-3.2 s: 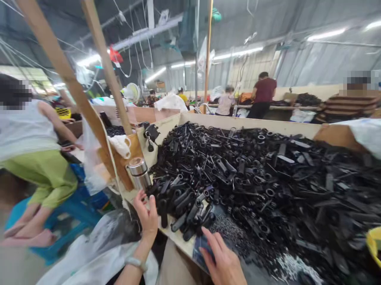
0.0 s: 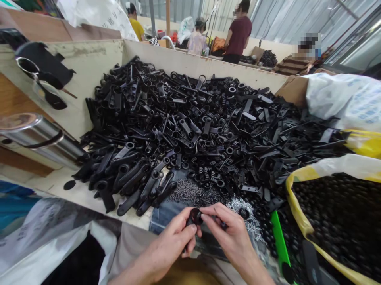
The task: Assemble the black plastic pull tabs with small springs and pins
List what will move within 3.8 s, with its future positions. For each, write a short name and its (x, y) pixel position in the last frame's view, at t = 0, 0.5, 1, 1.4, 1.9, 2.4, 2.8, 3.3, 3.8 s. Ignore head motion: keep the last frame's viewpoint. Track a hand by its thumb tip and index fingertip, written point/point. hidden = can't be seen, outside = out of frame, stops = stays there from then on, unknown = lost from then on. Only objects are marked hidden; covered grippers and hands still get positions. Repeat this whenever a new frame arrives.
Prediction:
black plastic pull tab with ring end: (193, 219) (193, 227) (200, 240) (186, 233) (183, 237) (184, 243) (191, 205) (184, 213) (180, 218)
small metal pick tool with dark handle: (219, 222) (220, 236) (226, 238) (213, 229) (209, 234) (212, 246) (227, 232) (210, 214) (216, 230)
left hand: (203, 226)/(203, 221) (204, 231)/(204, 223) (203, 243)/(212, 238) (190, 241)/(189, 221) (194, 245)/(186, 226) (190, 250)/(191, 240) (188, 206)/(188, 209) (190, 212)/(188, 220) (197, 218)/(188, 225)
right hand: (205, 214)/(199, 215) (208, 225)/(202, 228) (210, 238)/(206, 225) (197, 223)/(189, 216) (191, 235)/(184, 221) (195, 245)/(188, 228) (217, 223)/(212, 226) (211, 210)/(204, 214) (201, 220)/(197, 224)

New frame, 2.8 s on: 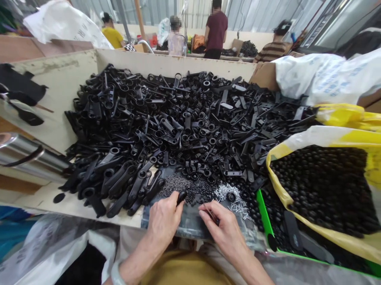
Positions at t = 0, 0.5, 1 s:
black plastic pull tab with ring end: (180, 199) (173, 206) (166, 210)
small metal pick tool with dark handle: (213, 216) (198, 203) (200, 215)
left hand: (178, 200)/(179, 202) (179, 204)/(178, 212) (180, 207)/(176, 216)
right hand: (203, 209)/(199, 214) (198, 199)/(193, 204) (186, 208)/(183, 213)

